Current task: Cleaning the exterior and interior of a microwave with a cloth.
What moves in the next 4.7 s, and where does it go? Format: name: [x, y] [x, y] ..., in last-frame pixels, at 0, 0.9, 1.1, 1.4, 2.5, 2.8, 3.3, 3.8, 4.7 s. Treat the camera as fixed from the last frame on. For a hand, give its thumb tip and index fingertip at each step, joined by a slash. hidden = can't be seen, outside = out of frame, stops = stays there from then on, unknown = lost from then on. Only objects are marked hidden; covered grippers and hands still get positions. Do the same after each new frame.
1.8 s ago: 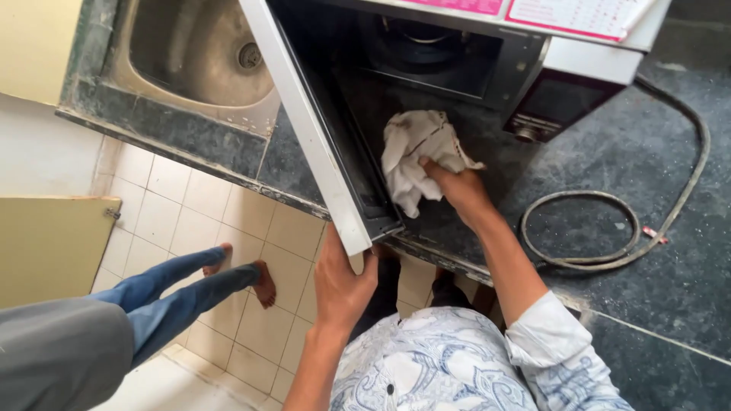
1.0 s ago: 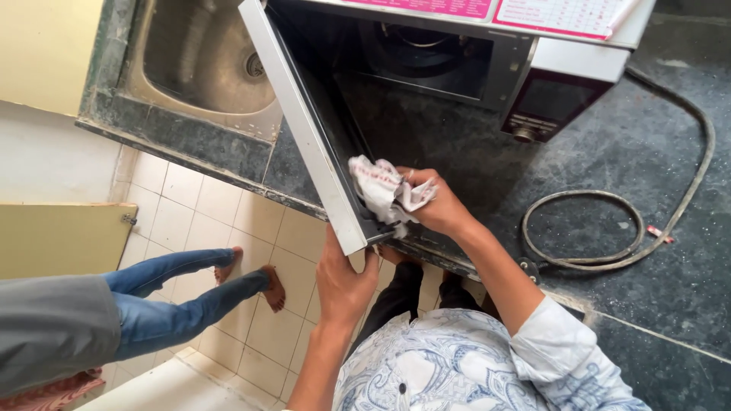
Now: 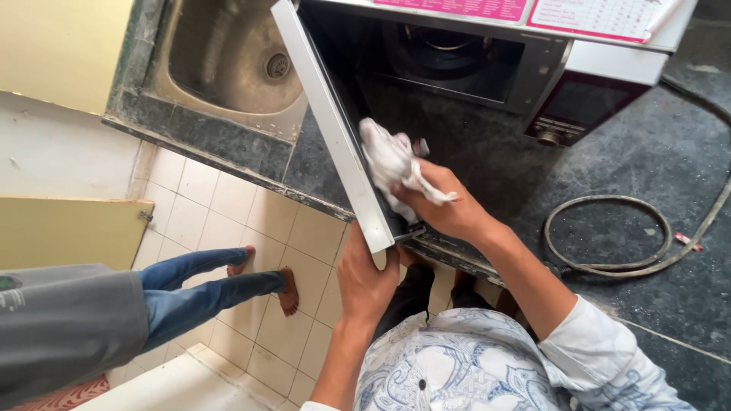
white cleaning cloth: [391, 162] [399, 165] [401, 180] [386, 156] [424, 198] [414, 186] [423, 205] [378, 134] [343, 66]
hinged microwave door: [339, 131] [343, 138] [343, 139] [342, 137] [352, 132] [355, 144] [351, 141] [348, 130] [349, 153]
left hand: [392, 243]/[375, 220] [390, 252]/[368, 218] [390, 253]/[368, 223] [391, 251]/[371, 222] [392, 249]/[378, 232] [395, 245]/[379, 226] [390, 246]/[379, 233] [388, 248]/[378, 238] [386, 265]/[379, 253]
right hand: [394, 186]/[388, 181] [400, 180]/[403, 160] [404, 197]/[401, 182] [391, 179]/[383, 175] [417, 205]/[413, 195] [417, 198]/[407, 187] [429, 220]/[421, 208] [382, 169]/[369, 140] [346, 77]/[338, 65]

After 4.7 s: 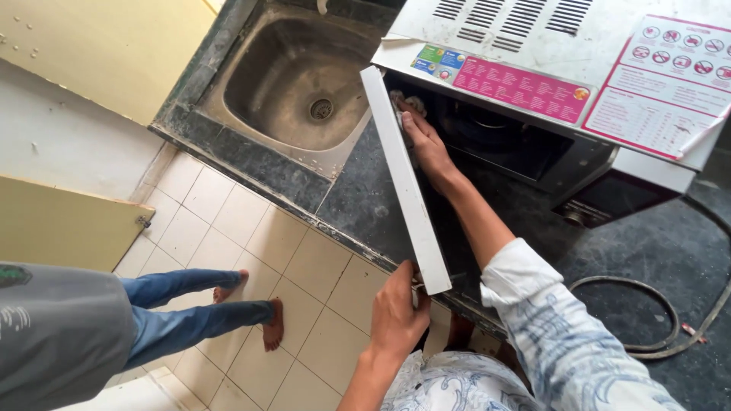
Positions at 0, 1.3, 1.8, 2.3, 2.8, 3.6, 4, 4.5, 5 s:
white cleaning cloth: [404, 110] [427, 175] [438, 179] [401, 114] [395, 107] [395, 230] [380, 163] [462, 237] [434, 190]
hinged microwave door: [404, 183] [407, 181] [410, 181] [407, 184] [407, 186] [389, 181] [402, 184] [399, 176] [400, 178]
left hand: [419, 293]/[416, 280] [425, 296]/[428, 267] [428, 297]/[428, 269] [421, 307]/[420, 267] [420, 304]/[417, 265] [408, 299]/[411, 279] stops
right hand: [408, 119]/[398, 108] [434, 188]/[423, 171] [441, 203]/[430, 183] [402, 128]/[393, 127] [400, 132]/[386, 118] [427, 264]/[384, 236] [400, 192]/[368, 172] [469, 262]/[456, 261] [434, 215]/[431, 200]

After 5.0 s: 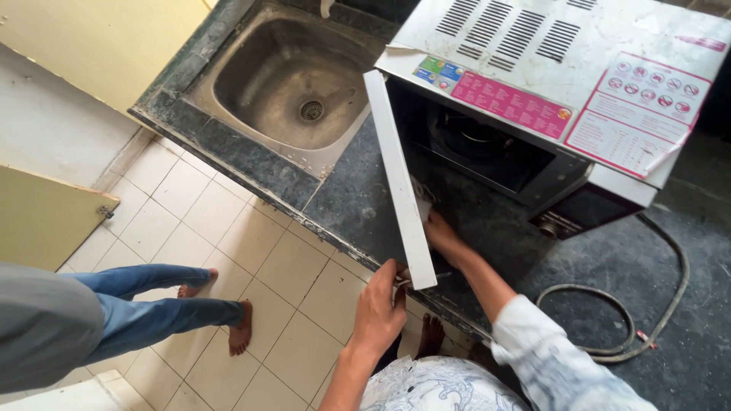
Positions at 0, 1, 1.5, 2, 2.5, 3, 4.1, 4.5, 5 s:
white cleaning cloth: [420, 202] [444, 265] [456, 298] [483, 337] [475, 341] [460, 315] [530, 96] [419, 66] [413, 47]
silver microwave oven: [543, 97] [543, 97] [543, 97] [543, 97] [543, 97] [543, 97] [489, 70] [485, 65] [491, 62]
hinged microwave door: [400, 183] [407, 190] [411, 188] [447, 155] [446, 134] [417, 120] stops
left hand: [395, 293]/[399, 276] [398, 303]/[403, 282] [405, 297]/[407, 280] [497, 247]/[493, 231] [541, 230]/[518, 177] [420, 92]/[416, 84] [369, 87]/[371, 90] stops
right hand: [419, 225]/[416, 211] [421, 218]/[414, 198] [461, 303]/[456, 272] [494, 328]/[492, 318] [486, 340]/[479, 328] [474, 318]/[480, 303] [513, 105]/[532, 85] [399, 93]/[407, 57] [419, 67]/[433, 16]

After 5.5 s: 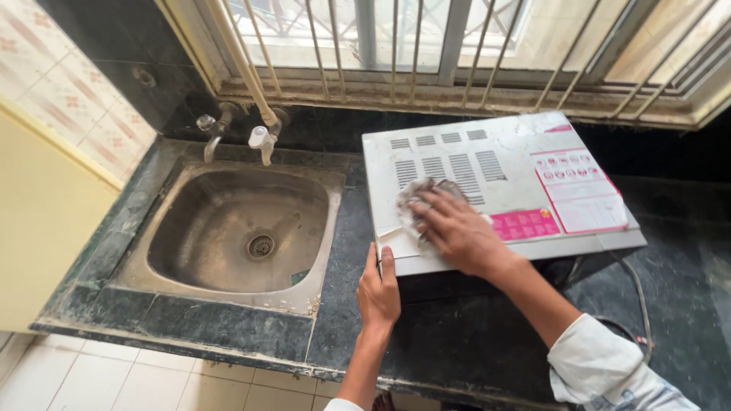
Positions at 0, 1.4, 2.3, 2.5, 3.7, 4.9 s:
white cleaning cloth: [429, 208] [475, 161] [438, 136] [396, 187] [579, 161] [580, 291]
silver microwave oven: [491, 200] [525, 207] [484, 197] [485, 196] [489, 201] [523, 213]
left hand: [384, 249]/[372, 243] [393, 234]/[369, 234] [378, 226]/[367, 231] [379, 225]/[368, 230] [373, 226]/[363, 232] [374, 229]/[368, 237]
right hand: [424, 225]/[418, 198] [458, 186]/[457, 161] [416, 151]/[424, 133] [391, 209]/[384, 191] [545, 176]/[553, 153] [593, 271]/[573, 265]

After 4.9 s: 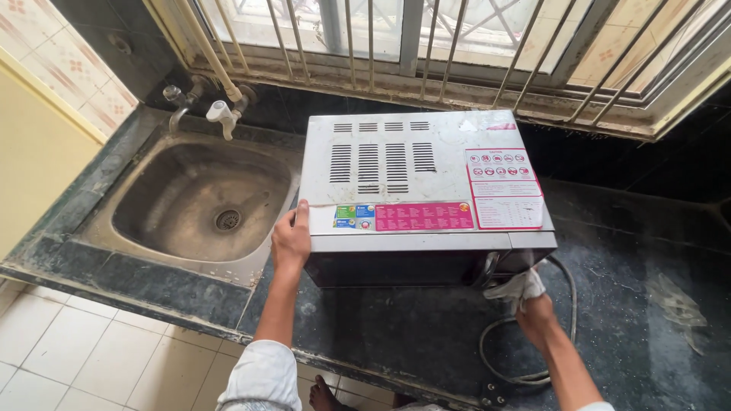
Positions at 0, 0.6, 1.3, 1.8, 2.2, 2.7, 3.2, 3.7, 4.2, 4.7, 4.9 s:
white cleaning cloth: [516, 288] [492, 225] [432, 235] [431, 232] [359, 233] [327, 220] [323, 194] [308, 179] [319, 170] [380, 219] [363, 226]
silver microwave oven: [423, 194] [421, 191] [425, 192] [421, 190] [416, 187] [405, 185] [398, 187] [392, 184] [394, 183] [378, 186] [365, 183]
left hand: [303, 201]/[304, 210] [300, 201]/[301, 210] [302, 200]/[300, 208] [304, 201]/[301, 208] [300, 202]/[298, 207] [294, 202]/[294, 207] [287, 204]/[293, 206] [286, 202]/[292, 205] [289, 202]/[295, 205] [316, 206]/[291, 201] [309, 205]/[289, 198]
right hand: [530, 269]/[514, 262] [477, 251]/[481, 218] [432, 256]/[427, 227] [426, 254]/[420, 228] [356, 257]/[346, 230] [322, 233]/[319, 208] [311, 201]/[316, 180] [307, 188]/[303, 173] [311, 184]/[314, 161] [362, 227]/[373, 203] [348, 239]/[359, 215]

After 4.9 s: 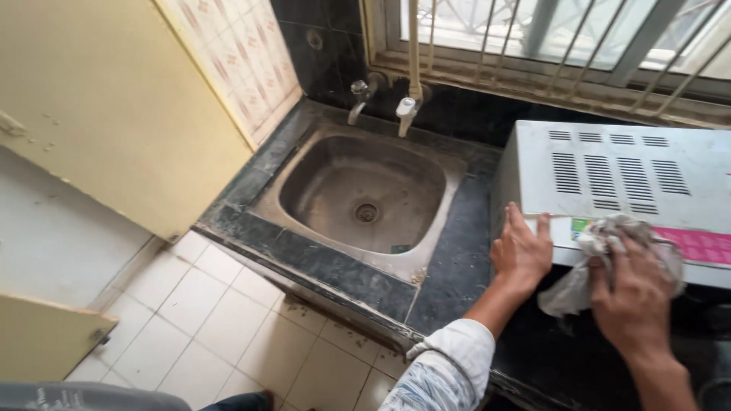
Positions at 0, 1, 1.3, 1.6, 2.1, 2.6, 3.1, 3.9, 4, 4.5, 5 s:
white cleaning cloth: [617, 253] [590, 338] [562, 303] [506, 296] [521, 295] [544, 291] [633, 304] [618, 315] [618, 319] [682, 323] [730, 267]
silver microwave oven: [634, 205] [657, 225] [640, 232] [624, 214] [619, 202] [614, 198] [626, 200] [629, 198] [631, 200] [637, 201] [649, 214]
left hand: [549, 217]/[507, 204] [536, 215]/[508, 199] [537, 214]/[508, 178] [537, 203]/[509, 167] [536, 195]/[508, 163] [541, 204]/[509, 163] [542, 205]/[512, 164] [547, 204]/[517, 163] [547, 203]/[517, 163] [550, 201]/[520, 162] [546, 204]/[522, 174]
right hand: [593, 263]/[608, 239] [625, 336]/[598, 325] [560, 305]/[555, 294] [501, 292]/[530, 298] [507, 285]/[539, 292] [536, 278]/[561, 288] [614, 290]/[634, 293] [645, 307]/[636, 309] [652, 309]/[641, 310] [714, 318]/[701, 315] [690, 273]/[722, 265]

